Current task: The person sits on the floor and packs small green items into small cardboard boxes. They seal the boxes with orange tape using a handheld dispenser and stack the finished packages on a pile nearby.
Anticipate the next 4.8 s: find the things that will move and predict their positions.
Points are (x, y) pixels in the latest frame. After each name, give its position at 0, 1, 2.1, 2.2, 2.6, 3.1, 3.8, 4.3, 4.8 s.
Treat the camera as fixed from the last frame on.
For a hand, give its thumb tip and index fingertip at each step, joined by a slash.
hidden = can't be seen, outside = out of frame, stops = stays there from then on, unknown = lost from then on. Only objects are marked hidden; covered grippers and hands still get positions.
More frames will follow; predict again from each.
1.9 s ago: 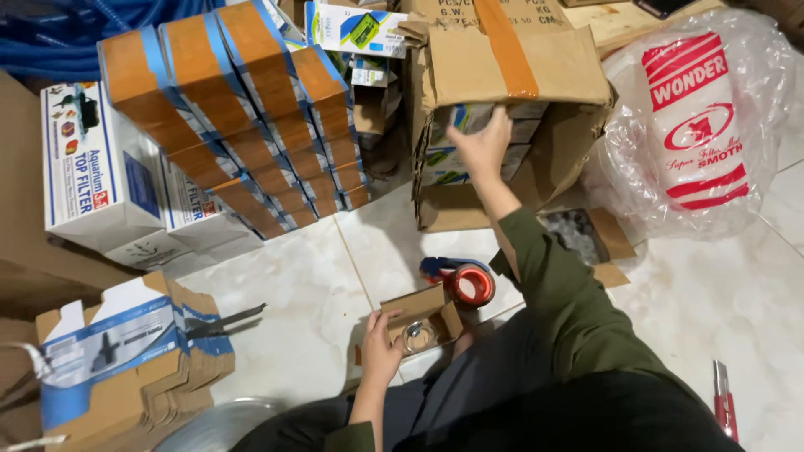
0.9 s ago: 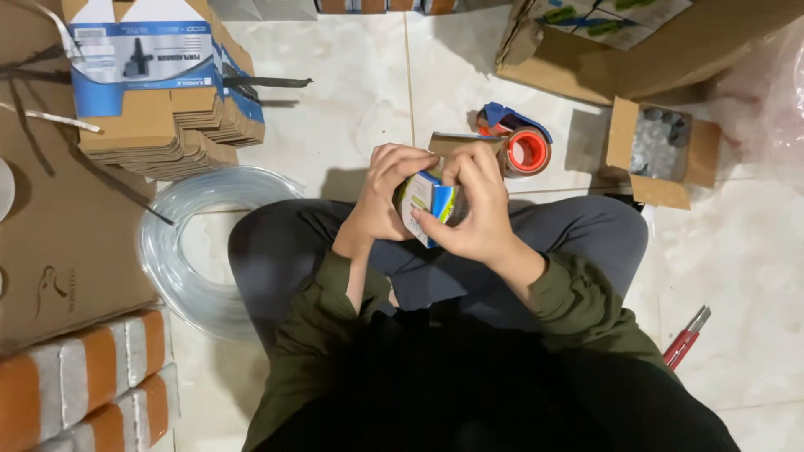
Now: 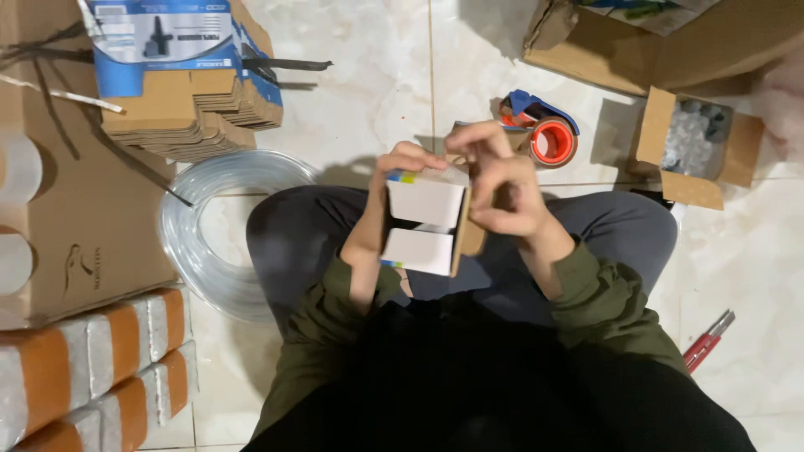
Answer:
blue printed cardboard box: (472, 226) (472, 226) (472, 226) (472, 226) (472, 226) (472, 226) (472, 226) (472, 226) (505, 151)
small white, blue and green product box: (423, 223) (421, 168) (438, 185) (442, 183) (407, 180) (381, 151) (372, 102) stops
green aquarium pump: hidden hidden (452, 174) (454, 172) (454, 176) (471, 148) (547, 91) (475, 160) (464, 161)
white paper leaflet: hidden hidden hidden hidden (439, 204) (439, 169) (449, 198) stops
left hand: (433, 223)/(423, 172) (417, 165)/(412, 140) (440, 227)/(444, 146) (438, 234)/(448, 143) (397, 222)/(416, 136) (397, 203)/(387, 122) (394, 131)/(333, 110) (429, 181)/(402, 158) (446, 160)/(444, 127)
right hand: (475, 222)/(482, 205) (425, 226)/(431, 188) (450, 192)/(452, 173) (449, 188)/(457, 167) (458, 186)/(499, 171) (468, 183)/(459, 107) (538, 117)/(521, 78) (489, 196)/(469, 138) (464, 182)/(471, 153)

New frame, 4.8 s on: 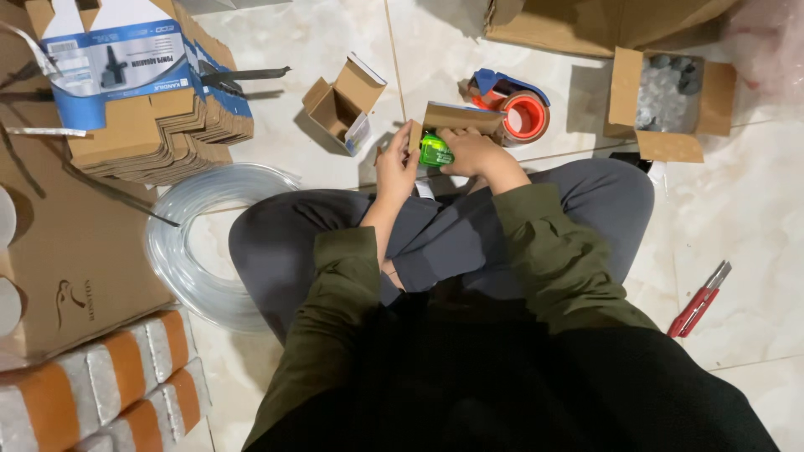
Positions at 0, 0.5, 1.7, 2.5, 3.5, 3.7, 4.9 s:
blue printed cardboard box: (450, 138) (455, 144) (402, 146) (403, 135) (380, 109) (379, 108) (370, 88)
blue and orange tape dispenser: (514, 108) (514, 108) (514, 108) (514, 108) (469, 85) (431, 101) (434, 120)
left hand: (416, 151)/(409, 119) (413, 150)/(414, 123) (386, 142)/(383, 123) (391, 161)/(406, 108) (382, 140)/(392, 95) (384, 146)/(389, 96) (399, 152)/(416, 98)
right hand: (438, 170)/(443, 140) (437, 154)/(439, 137) (404, 163)/(394, 134) (425, 160)/(394, 141) (481, 96)/(477, 62) (433, 126)/(420, 79) (451, 148)/(424, 108)

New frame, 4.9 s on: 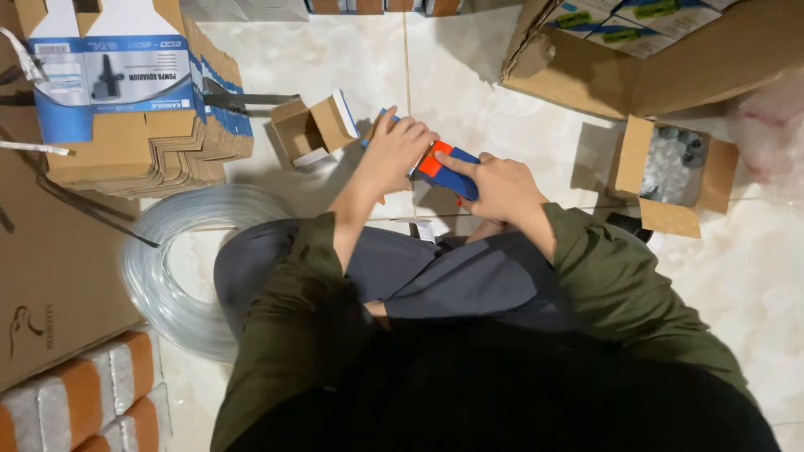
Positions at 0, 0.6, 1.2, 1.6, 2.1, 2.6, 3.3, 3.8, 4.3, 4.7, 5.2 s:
blue printed cardboard box: (397, 144) (397, 159) (408, 164) (409, 161) (405, 153) (421, 145) (409, 193) outside outside outside hidden
blue and orange tape dispenser: (452, 173) (452, 185) (460, 188) (468, 186) (453, 189) (519, 163) (526, 165) stops
blue printed cardboard box: (112, 84) (112, 84) (112, 84) (112, 84) (112, 84) (112, 84) (112, 84) (112, 84) (105, 79) (55, 76) (476, 46)
left hand: (406, 191)/(432, 141) (382, 183)/(396, 141) (394, 184)/(415, 138) (395, 192)/(408, 136) (377, 175)/(386, 122) (405, 175)/(390, 111) (380, 227)/(379, 133) (212, 123)/(179, 103) (205, 128)/(184, 111) (94, 116)/(108, 109) (420, 185)/(416, 180)
right hand: (465, 202)/(442, 157) (463, 211)/(439, 170) (473, 213)/(447, 170) (475, 212)/(450, 165) (458, 206)/(434, 178) (523, 164)/(505, 136) (444, 240)/(445, 189) outside outside outside (548, 85)/(560, 79)

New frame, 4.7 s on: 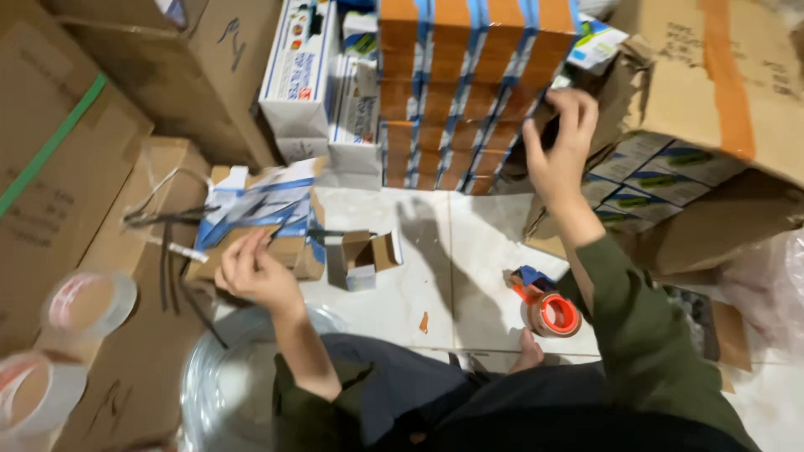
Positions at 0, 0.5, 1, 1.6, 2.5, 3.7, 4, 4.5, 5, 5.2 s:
blue printed cardboard box: (258, 211) (515, 212) (486, 319) (496, 308) (502, 306) (479, 295) (475, 298) (468, 307) (462, 311) (460, 316)
clear plastic tubing: (254, 383) (254, 383) (254, 383) (254, 383) (254, 383) (254, 383) (254, 383) (254, 354) (258, 347) (261, 360)
left hand: (261, 236)/(267, 233) (475, 302)/(470, 300) (413, 297)/(441, 275) (452, 288)/(468, 256) (504, 365)/(496, 293) (441, 325)/(433, 297) (365, 309)/(368, 290) (305, 301)/(305, 295) (294, 305)/(293, 303) (305, 307)/(306, 305)
right hand: (525, 120)/(545, 97) (564, 240)/(571, 238) (542, 369)/(545, 322) (500, 341)/(494, 319) (484, 333)/(505, 313) (459, 353)/(456, 334) (450, 329)/(447, 314) (455, 336)/(455, 328) (449, 340)/(454, 315) (432, 325)/(436, 321)

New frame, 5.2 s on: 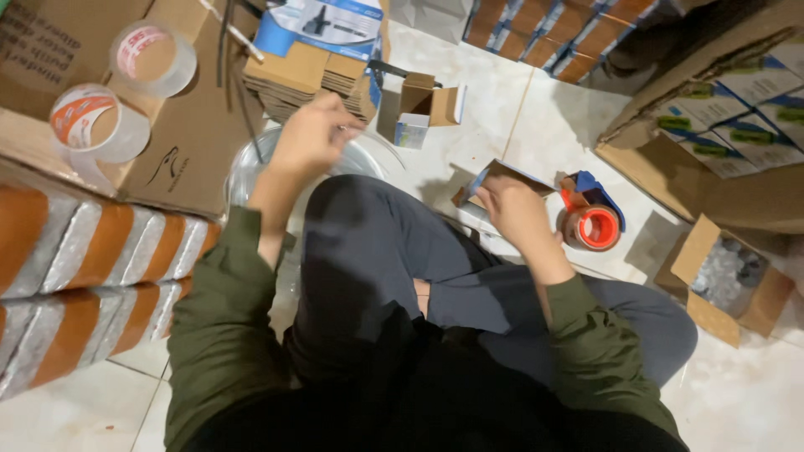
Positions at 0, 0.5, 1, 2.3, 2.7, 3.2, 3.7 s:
clear plastic tubing: (308, 169) (342, 205) (377, 209) (380, 210) (377, 196) (346, 178) (317, 198)
left hand: (357, 132)/(359, 131) (489, 219)/(501, 200) (510, 183)/(493, 166) (556, 197)/(554, 192) (510, 196)/(512, 193) (500, 207)/(498, 198) (495, 199)/(492, 202)
right hand: (476, 192)/(480, 190) (595, 234)/(590, 231) (574, 243)/(530, 241) (572, 182)/(561, 216) (599, 193)/(597, 188) (729, 284)/(734, 296) (655, 245)/(660, 238)

